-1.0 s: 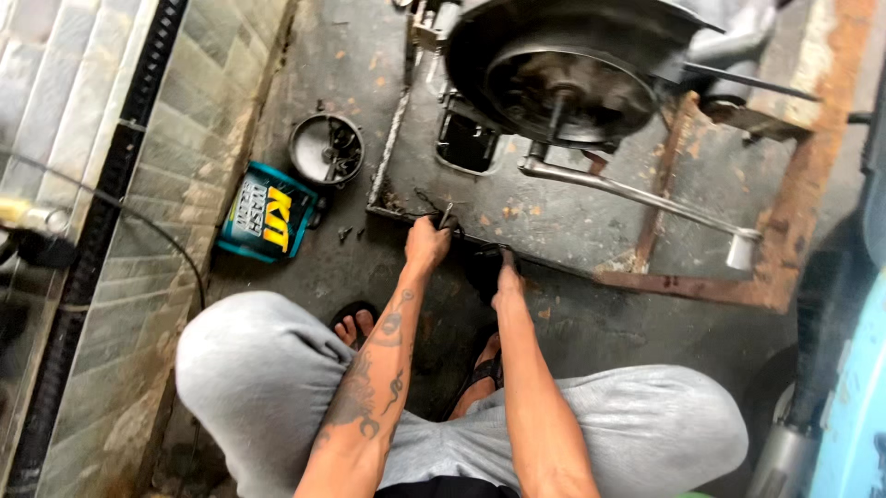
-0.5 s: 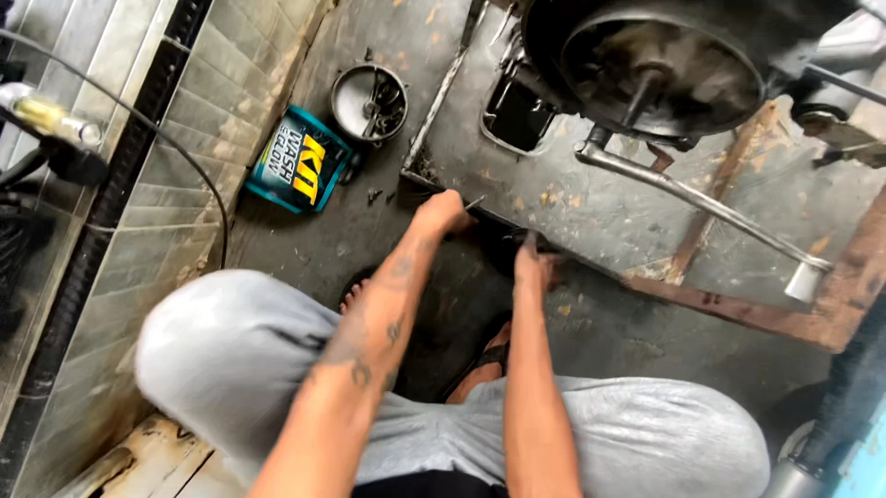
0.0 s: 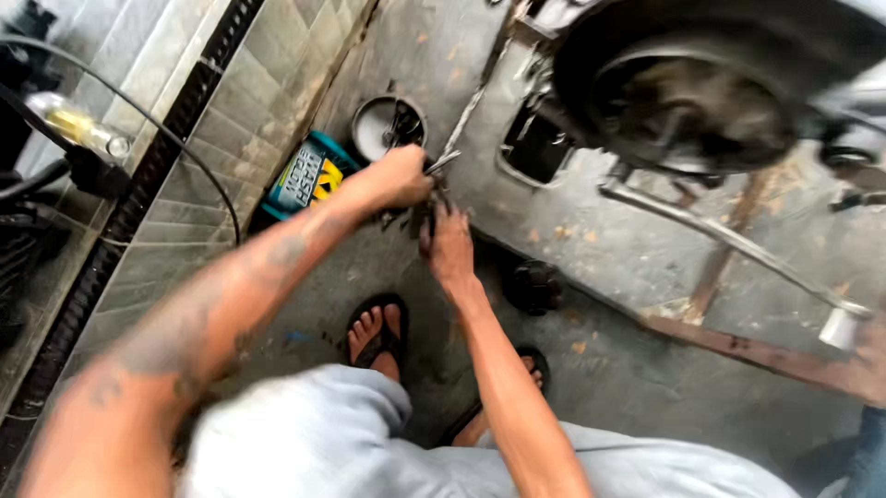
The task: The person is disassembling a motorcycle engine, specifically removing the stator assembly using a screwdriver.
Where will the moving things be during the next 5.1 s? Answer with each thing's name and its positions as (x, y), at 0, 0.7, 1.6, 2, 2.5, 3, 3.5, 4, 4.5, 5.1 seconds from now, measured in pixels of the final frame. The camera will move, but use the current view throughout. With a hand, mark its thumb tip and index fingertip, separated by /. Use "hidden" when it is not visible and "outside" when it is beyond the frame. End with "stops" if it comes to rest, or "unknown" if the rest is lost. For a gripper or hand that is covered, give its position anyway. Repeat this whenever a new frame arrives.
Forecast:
screwdriver with dark green-black handle: (433, 167) (348, 274) (363, 217) (362, 226) (356, 221) (375, 244) (393, 266) (409, 286) stops
left hand: (435, 181)/(425, 177) (379, 241)/(373, 224) (386, 211)/(389, 207) (376, 170)/(381, 176) (369, 161)/(371, 165) (415, 216)/(422, 228) (392, 255)/(384, 260) (417, 262)/(422, 231) (435, 236)/(438, 226) (479, 234)/(479, 229)
right hand: (426, 221)/(436, 201) (401, 242)/(410, 223) (396, 212)/(400, 206) (380, 160)/(383, 156) (401, 157)/(400, 154) (412, 241)/(418, 228) (403, 283)/(417, 270) (452, 262)/(457, 246) (453, 259)/(461, 243) (537, 270)/(587, 269)

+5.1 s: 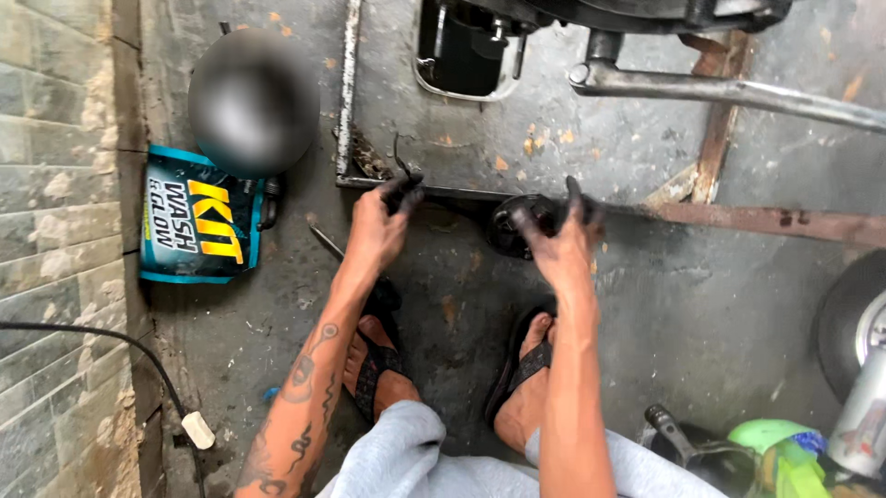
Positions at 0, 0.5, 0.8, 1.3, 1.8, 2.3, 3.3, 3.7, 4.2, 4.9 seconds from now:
black round stator assembly with wires: (523, 225) (518, 221) (481, 218) (429, 189) (426, 175) (374, 180) (363, 171) stops
left hand: (424, 192)/(422, 184) (408, 172)/(408, 185) (384, 145)/(375, 145) (387, 185)/(360, 151) (370, 183)/(372, 169) (324, 153)/(340, 153) (319, 164)/(315, 145) (316, 158)/(316, 136) (315, 166)/(315, 145) (309, 187)/(304, 167)
right hand: (513, 213)/(572, 183) (491, 248)/(550, 208) (440, 227)/(511, 202) (395, 198)/(457, 179) (391, 187)/(454, 168) (402, 180)/(428, 164) (339, 171)/(377, 132) (341, 166)/(379, 127) (341, 163)/(379, 133) (358, 175)/(375, 132)

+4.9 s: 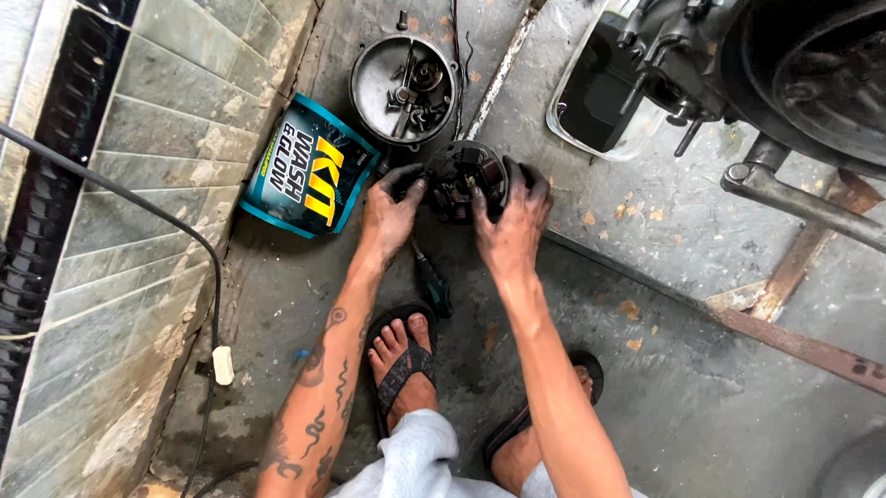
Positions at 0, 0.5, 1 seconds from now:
left hand: (422, 182)/(424, 163) (433, 199)/(432, 174) (431, 198)/(428, 179)
right hand: (479, 189)/(507, 156) (464, 219)/(471, 196) (458, 211)/(459, 193)

